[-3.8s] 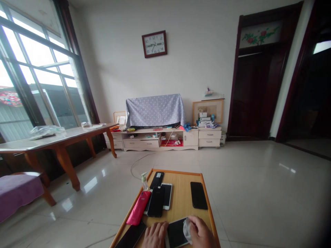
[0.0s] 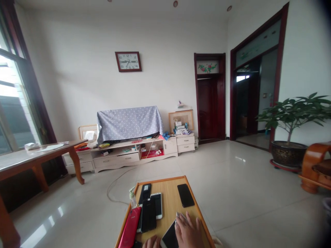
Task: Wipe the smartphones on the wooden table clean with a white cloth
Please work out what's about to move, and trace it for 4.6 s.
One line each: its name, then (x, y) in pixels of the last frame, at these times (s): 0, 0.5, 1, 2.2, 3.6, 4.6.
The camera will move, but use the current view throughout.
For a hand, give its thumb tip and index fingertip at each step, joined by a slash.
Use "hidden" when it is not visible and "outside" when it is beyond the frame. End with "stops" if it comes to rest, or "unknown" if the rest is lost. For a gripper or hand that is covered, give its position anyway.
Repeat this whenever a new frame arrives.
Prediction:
white cloth: (177, 219) (169, 227) (179, 217) (162, 242) (182, 223) (184, 222)
right hand: (176, 225)/(174, 217) (169, 236)/(166, 230) (173, 231)/(169, 222) outside/(158, 245) (182, 234)/(179, 222) (184, 234)/(181, 221)

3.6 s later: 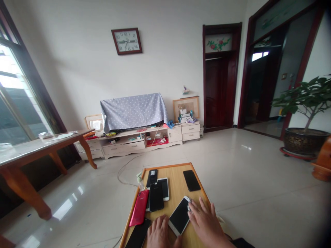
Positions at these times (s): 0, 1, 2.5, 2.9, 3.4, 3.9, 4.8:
white cloth: (189, 206) (191, 205) (189, 210) (188, 203) (182, 208) (178, 210) (174, 210)
right hand: (189, 215)/(186, 205) (191, 216)/(188, 204) (187, 217)/(185, 207) (186, 217)/(184, 207) (182, 220)/(178, 211) (179, 219)/(175, 210) (175, 220)/(172, 211)

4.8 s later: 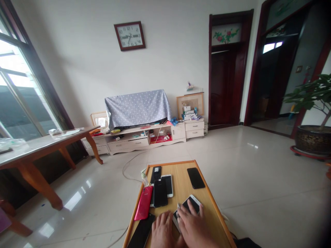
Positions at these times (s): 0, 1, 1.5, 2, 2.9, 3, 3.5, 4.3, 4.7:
white cloth: (178, 207) (188, 198) (178, 219) (176, 217) (182, 209) (181, 206) (185, 207) (186, 201) (190, 205)
right hand: (180, 218)/(176, 208) (187, 204)/(186, 196) (180, 235)/(174, 224) (177, 232)/(172, 220) (182, 222)/(179, 212) (182, 219)/(179, 209) (185, 219)/(182, 209) (186, 212)/(185, 201) (190, 216)/(188, 205)

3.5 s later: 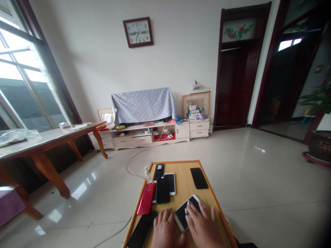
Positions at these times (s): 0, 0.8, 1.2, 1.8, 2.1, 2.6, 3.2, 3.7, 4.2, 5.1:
white cloth: (188, 206) (189, 200) (193, 204) (196, 203) (193, 197) (196, 199) (192, 212) (195, 205) (196, 200) (187, 203)
right hand: (188, 218)/(185, 208) (189, 211)/(188, 200) (193, 216)/(191, 205) (195, 214)/(193, 204) (194, 208)/(192, 198) (196, 210)/(196, 199) (189, 227)/(187, 215) (191, 219)/(191, 208) (191, 213)/(192, 203) (186, 214)/(184, 205)

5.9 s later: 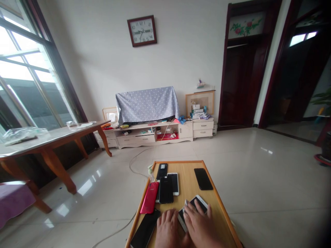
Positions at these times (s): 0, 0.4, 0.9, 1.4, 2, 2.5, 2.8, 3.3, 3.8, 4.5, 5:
white cloth: (186, 205) (196, 196) (194, 197) (180, 208) (198, 208) (195, 211) (185, 210) (191, 206) (188, 202) (188, 208) (190, 208)
white smartphone with black screen: (192, 213) (190, 214) (190, 214) (194, 209) (193, 213) (192, 213) (194, 212) (191, 215) (194, 210) (199, 206) (200, 205)
left hand: (185, 232)/(179, 212) (186, 234)/(178, 211) (186, 234)/(178, 211) (181, 231)/(177, 210) (186, 235)/(180, 212) (186, 234)/(181, 213) (186, 234)/(181, 213) (185, 239)/(181, 215) (184, 231)/(180, 210) (187, 231)/(181, 208) (187, 230)/(182, 209)
right hand: (185, 215)/(183, 207) (195, 204)/(193, 196) (194, 206)/(192, 198) (181, 223)/(175, 212) (197, 221)/(194, 210) (195, 222)/(191, 212) (187, 224)/(183, 212) (191, 221)/(188, 210) (190, 216)/(184, 206) (191, 221)/(184, 211) (191, 221)/(186, 210)

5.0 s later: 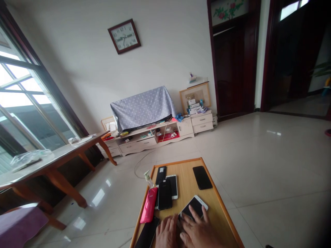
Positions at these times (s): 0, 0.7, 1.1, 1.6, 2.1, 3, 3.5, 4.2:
white cloth: (181, 216) (199, 205) (190, 217) (192, 217) (193, 219) (179, 221) (178, 215) hidden
right hand: (182, 232)/(178, 220) (194, 217)/(194, 207) (191, 232)/(187, 219) (192, 233)/(189, 220) (192, 235)/(189, 221) (180, 241)/(177, 223) (179, 232)/(175, 219) (176, 226)/(171, 216)

